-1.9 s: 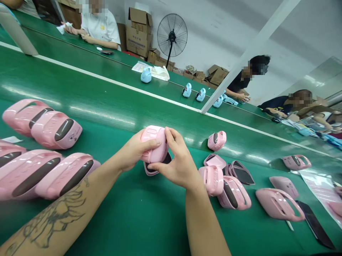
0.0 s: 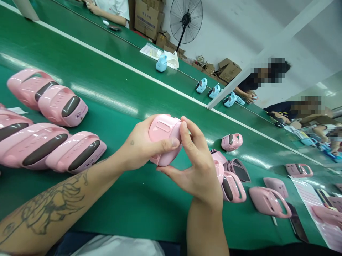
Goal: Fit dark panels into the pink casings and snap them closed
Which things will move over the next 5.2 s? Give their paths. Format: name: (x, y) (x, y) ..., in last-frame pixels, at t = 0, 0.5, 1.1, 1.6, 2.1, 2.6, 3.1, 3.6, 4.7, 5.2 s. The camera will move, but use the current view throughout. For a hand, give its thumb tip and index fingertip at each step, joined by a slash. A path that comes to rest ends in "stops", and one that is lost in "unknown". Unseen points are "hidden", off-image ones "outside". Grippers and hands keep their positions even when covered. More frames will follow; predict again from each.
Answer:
pink casing with handle: (165, 139) (157, 167) (158, 188) (150, 199) (150, 195) (156, 193) (161, 181) (165, 157) (217, 137) (217, 137)
pink casing with handle: (218, 171) (218, 171) (218, 171) (218, 171) (218, 171) (218, 171) (218, 171) (218, 171) (207, 171) (197, 167)
left hand: (183, 141)/(173, 121) (172, 169)/(164, 151) (149, 214)/(149, 167) (141, 221)/(144, 181) (141, 215)/(144, 178) (138, 218)/(146, 170) (146, 198)/(158, 167) (146, 165)/(157, 138) (159, 158)/(162, 142) (177, 186)/(177, 151)
right hand: (159, 162)/(181, 119) (149, 202)/(170, 154) (166, 205)/(167, 174) (149, 219)/(160, 185) (150, 220)/(161, 181) (163, 216)/(158, 190) (183, 189)/(161, 190) (180, 162)/(171, 153) (217, 162)/(217, 158) (209, 157)/(213, 148)

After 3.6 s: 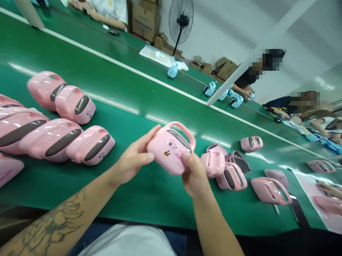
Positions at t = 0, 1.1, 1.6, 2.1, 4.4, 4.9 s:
pink casing with handle: (171, 148) (219, 133) stops
pink casing with handle: (213, 164) (210, 162) (200, 159) (168, 153) (167, 153) (168, 163)
left hand: (157, 149)/(164, 129) (165, 150)/(167, 136) (183, 174)/(182, 142) (164, 152)/(175, 136) unknown
right hand: (186, 148)/(176, 143) (220, 151)/(219, 149) (211, 146)/(215, 139) (191, 139)/(186, 134) (155, 167)/(188, 135) (182, 180)/(185, 156)

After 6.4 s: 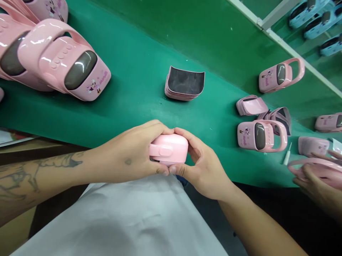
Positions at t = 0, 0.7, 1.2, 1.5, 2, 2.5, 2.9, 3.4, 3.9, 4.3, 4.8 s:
pink casing with handle: (168, 149) (166, 141) (172, 148) (174, 144) (178, 131) (180, 139) (167, 153) (170, 113) (176, 120) (182, 112) (249, 102)
left hand: (171, 167)/(175, 140) (170, 159)/(171, 135) (172, 163)/(174, 150) (174, 166)/(184, 135) (181, 158)/(191, 124) (177, 158)/(182, 134) (177, 137)/(177, 112) (187, 140)/(192, 102) (195, 121)/(193, 125) (179, 130)/(186, 116) (246, 108)/(231, 112)
right hand: (165, 168)/(174, 131) (171, 165)/(176, 126) (167, 169)/(174, 126) (171, 169)/(180, 126) (177, 158)/(180, 123) (198, 129)/(177, 123) (172, 132)/(160, 137) (168, 127)/(153, 138) (172, 126)/(175, 143) (209, 112)/(183, 120) (271, 156)/(251, 144)

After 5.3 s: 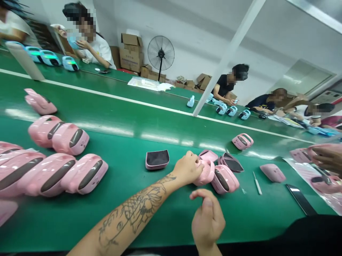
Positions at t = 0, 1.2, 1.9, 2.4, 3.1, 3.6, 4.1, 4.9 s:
pink casing with handle: (205, 171) (198, 165) stops
pink casing with handle: (40, 102) (40, 102) (40, 102) (40, 102) (40, 102) (40, 102) (84, 89) (154, 155)
dark panel with pink rim: (157, 158) (157, 160) (158, 158) (157, 165) (151, 174) (152, 173) (154, 171) (167, 159)
left hand: (202, 165)/(198, 164) (142, 155)/(146, 152) (146, 155)/(147, 152) (145, 159)/(148, 157) (118, 155)/(122, 146) (83, 116)/(64, 93) (101, 107)/(95, 90) (161, 159)/(157, 131)
right hand: (210, 197)/(200, 192) (168, 151)/(169, 153) (167, 148)/(170, 154) (172, 153)/(156, 155) (162, 155)/(139, 163) unknown

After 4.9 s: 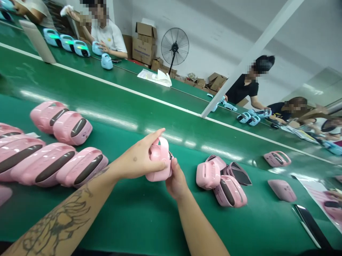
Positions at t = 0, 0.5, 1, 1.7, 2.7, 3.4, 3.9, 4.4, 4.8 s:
pink casing with handle: (159, 160) (165, 142) (146, 139) (148, 147) (149, 149) (147, 151) (147, 150) (144, 152) (144, 153)
dark panel with pink rim: (171, 162) (166, 160) (156, 147) (156, 154) (156, 156) (155, 156) (155, 156) (151, 159) (150, 160)
left hand: (165, 162)/(163, 130) (168, 166)/(165, 135) (155, 153)/(145, 128) (155, 152)/(156, 137) (159, 156)/(153, 138) (160, 154)/(156, 142) (157, 157)/(154, 139) (154, 154)/(151, 140) (154, 152)/(151, 139)
right hand: (174, 155)/(160, 147) (180, 140)/(161, 140) unknown

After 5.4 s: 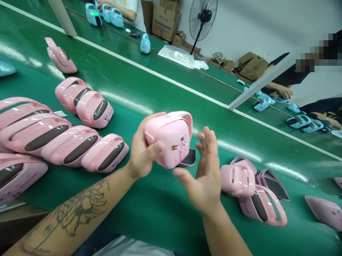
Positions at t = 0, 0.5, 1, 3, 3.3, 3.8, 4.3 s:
pink casing with handle: (169, 138) (187, 146) (196, 154) (192, 143) (179, 157) (188, 177) (175, 189)
dark panel with pink rim: (174, 144) (183, 156) (192, 166) (188, 156) (173, 168) (184, 188) (169, 203)
left hand: (170, 144)/(167, 117) (184, 155)/(183, 123) (192, 169)/(198, 136) (154, 105)/(191, 124) (151, 117)/(173, 137) (176, 186)/(176, 147) (176, 212)/(170, 170)
right hand: (177, 164)/(200, 132) (202, 157)/(194, 136) (210, 168)/(203, 147) (257, 154)/(207, 131) (232, 181)/(200, 148) (201, 198)/(202, 163) (179, 207)/(196, 176)

